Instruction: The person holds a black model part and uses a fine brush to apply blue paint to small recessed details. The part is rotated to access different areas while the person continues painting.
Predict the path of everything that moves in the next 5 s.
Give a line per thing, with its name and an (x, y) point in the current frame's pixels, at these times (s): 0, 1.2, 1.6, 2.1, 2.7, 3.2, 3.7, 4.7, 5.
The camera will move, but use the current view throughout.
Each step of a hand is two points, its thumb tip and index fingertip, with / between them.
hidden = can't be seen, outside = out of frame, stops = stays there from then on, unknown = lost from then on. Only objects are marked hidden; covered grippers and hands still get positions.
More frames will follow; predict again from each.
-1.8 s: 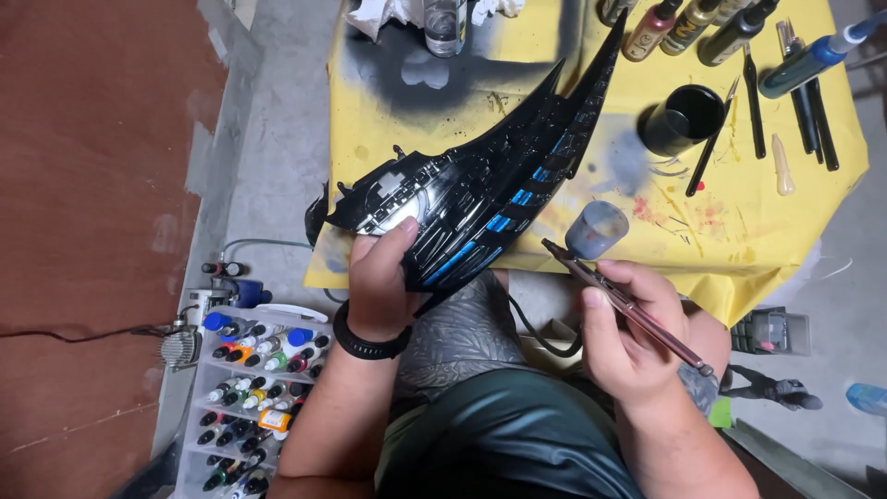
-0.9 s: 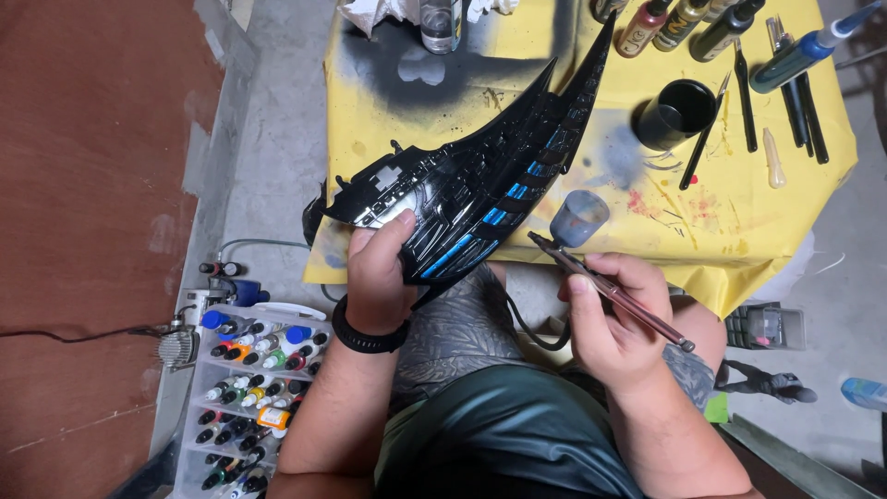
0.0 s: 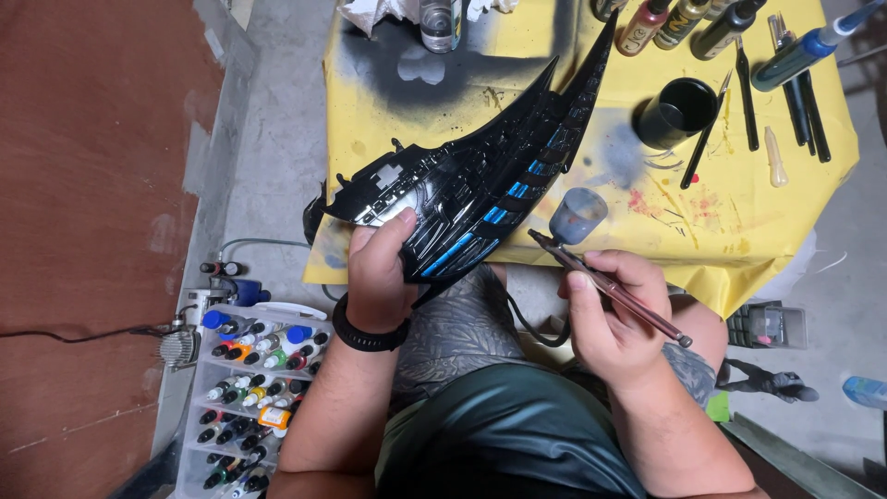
left hand: (414, 188)/(414, 180) (423, 193)/(413, 177) (426, 207)/(410, 178) (424, 216)/(407, 180) (423, 214)/(409, 181) (426, 219)/(412, 183) (429, 216)/(411, 180) (405, 208)/(406, 203) (410, 203)/(413, 195)

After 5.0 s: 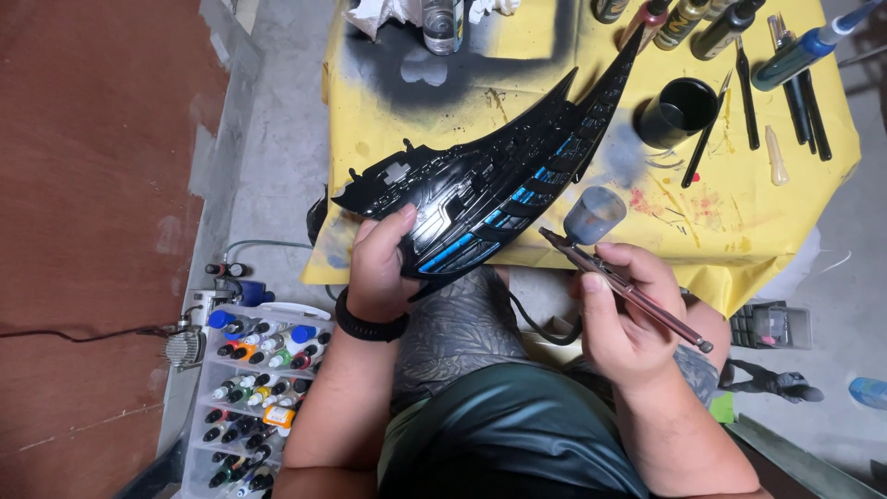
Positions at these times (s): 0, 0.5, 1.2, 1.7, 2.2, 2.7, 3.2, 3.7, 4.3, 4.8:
red airbrush with paint cup: (618, 284) (616, 274) (585, 262) (570, 268) (567, 267) (563, 267) (561, 265) (568, 273) (558, 265) (558, 263)
left hand: (413, 201)/(416, 194) (415, 192)/(418, 164) (417, 183)/(423, 155) (419, 186)/(425, 160) (418, 184)/(429, 163) (419, 186)/(429, 161) (418, 185)/(429, 159) (415, 188)/(421, 158) (413, 194)/(417, 169) (413, 197)/(421, 171)
right hand: (591, 271)/(603, 248) (590, 262)/(599, 240) (572, 249)/(579, 229) (557, 252)/(564, 237) (552, 251)/(563, 239) (550, 253)/(559, 239) (547, 253)/(557, 239) (553, 257)/(561, 240) (541, 253)/(552, 237) (544, 250)/(554, 237)

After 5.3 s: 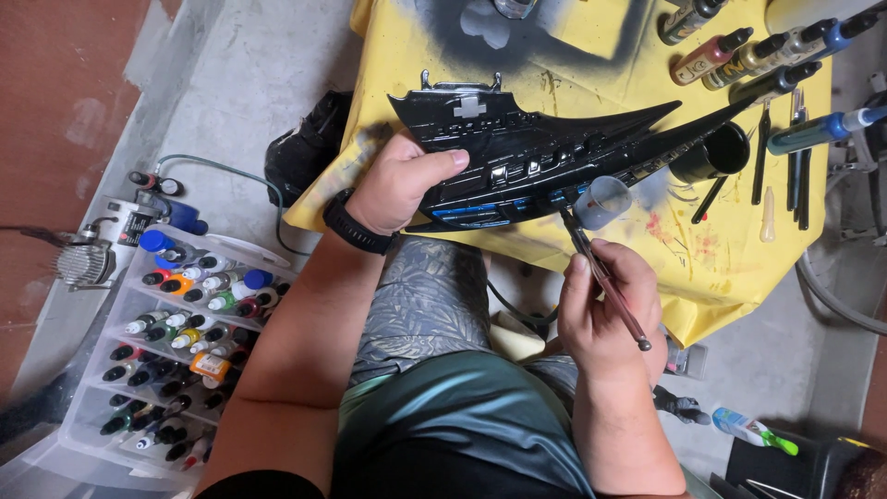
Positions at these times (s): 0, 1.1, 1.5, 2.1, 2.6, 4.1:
red airbrush with paint cup: (601, 272) (630, 310) (647, 299) (637, 283) (634, 282) (647, 293)
left hand: (471, 160)/(487, 130) (456, 142)/(472, 112) (451, 150)/(465, 113) (452, 150)/(465, 115) (452, 152)/(467, 114) (453, 142)/(470, 114)
right hand: (588, 255)/(601, 246) (617, 293)/(643, 274) (632, 282)/(653, 266) (623, 263)/(639, 257) (618, 262)/(635, 256) (632, 269)/(655, 256)

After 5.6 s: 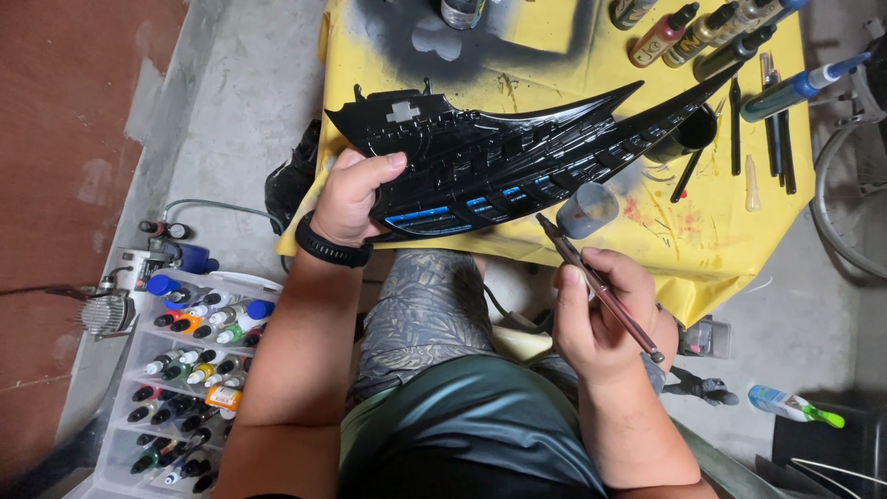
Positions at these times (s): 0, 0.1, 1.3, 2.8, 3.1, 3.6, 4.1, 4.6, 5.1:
black wing-shaped model part with blue details: (496, 162) (496, 162) (503, 171) (483, 171) (480, 189) (486, 187) (487, 185) stops
red airbrush with paint cup: (593, 280) (595, 283) (614, 303) (623, 298) (619, 301) (609, 299) (606, 294) (607, 293) (630, 296)
left hand: (408, 159)/(419, 133) (408, 159)/(421, 131) (398, 176)/(407, 130) (400, 180)/(406, 152) (409, 199)/(407, 171) (420, 200)/(415, 157) (420, 198)/(417, 157) (424, 198)/(427, 164) (414, 179)/(411, 186)
right hand: (569, 264)/(588, 253) (569, 266)/(587, 254) (592, 287)/(609, 267) (595, 283)/(615, 256) (599, 294)/(618, 267) (591, 278)/(603, 259) (588, 275)/(603, 259) (592, 272)/(606, 259) (612, 276)/(631, 254)

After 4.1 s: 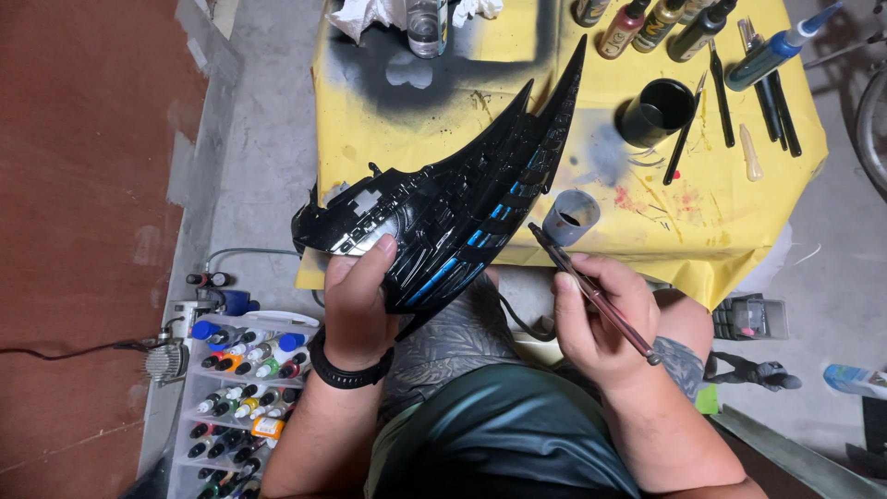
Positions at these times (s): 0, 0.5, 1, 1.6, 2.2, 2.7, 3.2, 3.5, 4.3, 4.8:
black wing-shaped model part with blue details: (453, 202) (454, 203) (457, 196) (458, 185) (457, 182) (462, 193) stops
red airbrush with paint cup: (588, 288) (588, 287) (611, 288) (629, 285) (630, 279) (600, 281) (585, 276) stops
left hand: (390, 224)/(388, 187) (395, 224)/(397, 192) (384, 208)/(387, 214) (374, 197)/(387, 182) (369, 195)/(382, 170) (381, 193)/(389, 174) (378, 195)/(392, 181) stops
right hand: (569, 272)/(579, 255) (572, 269)/(582, 254) (591, 270)/(605, 246) (607, 267)/(620, 246) (608, 267)/(625, 244) (580, 262)/(593, 241) (569, 259)/(579, 240) (567, 259)/(579, 245) stops

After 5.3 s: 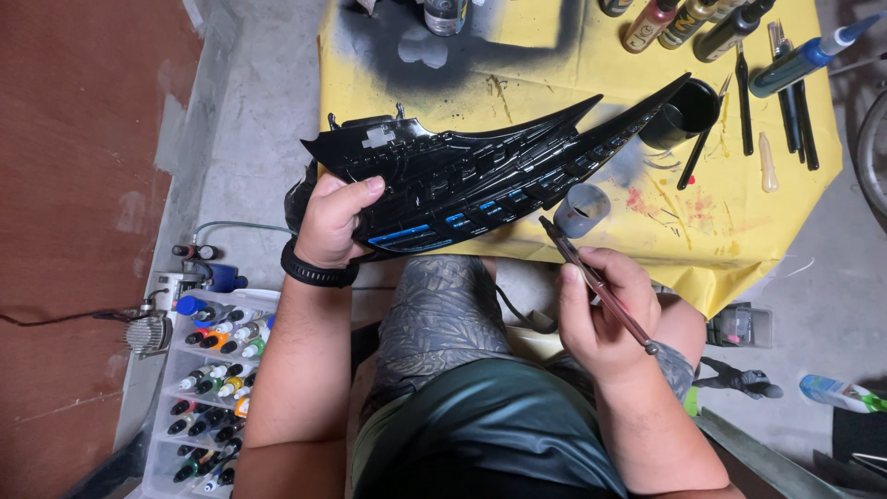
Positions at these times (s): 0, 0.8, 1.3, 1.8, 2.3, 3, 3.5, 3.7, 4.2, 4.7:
red airbrush with paint cup: (593, 280) (607, 277) (626, 278) (620, 276) (620, 277) (628, 271) stops
left hand: (383, 178)/(400, 155) (383, 180)/(397, 155) (379, 179)/(389, 147) (376, 180)/(385, 141) (378, 179)/(387, 140) (379, 179)/(389, 143) (377, 179)/(388, 143) (377, 178)/(387, 141) (369, 180)/(380, 147) (369, 184)/(380, 157)
right hand: (578, 261)/(592, 250) (590, 260)/(604, 242) (606, 260)/(621, 242) (601, 256)/(615, 242) (600, 258)/(617, 246) (604, 254)/(623, 243) (611, 250)/(627, 242) stops

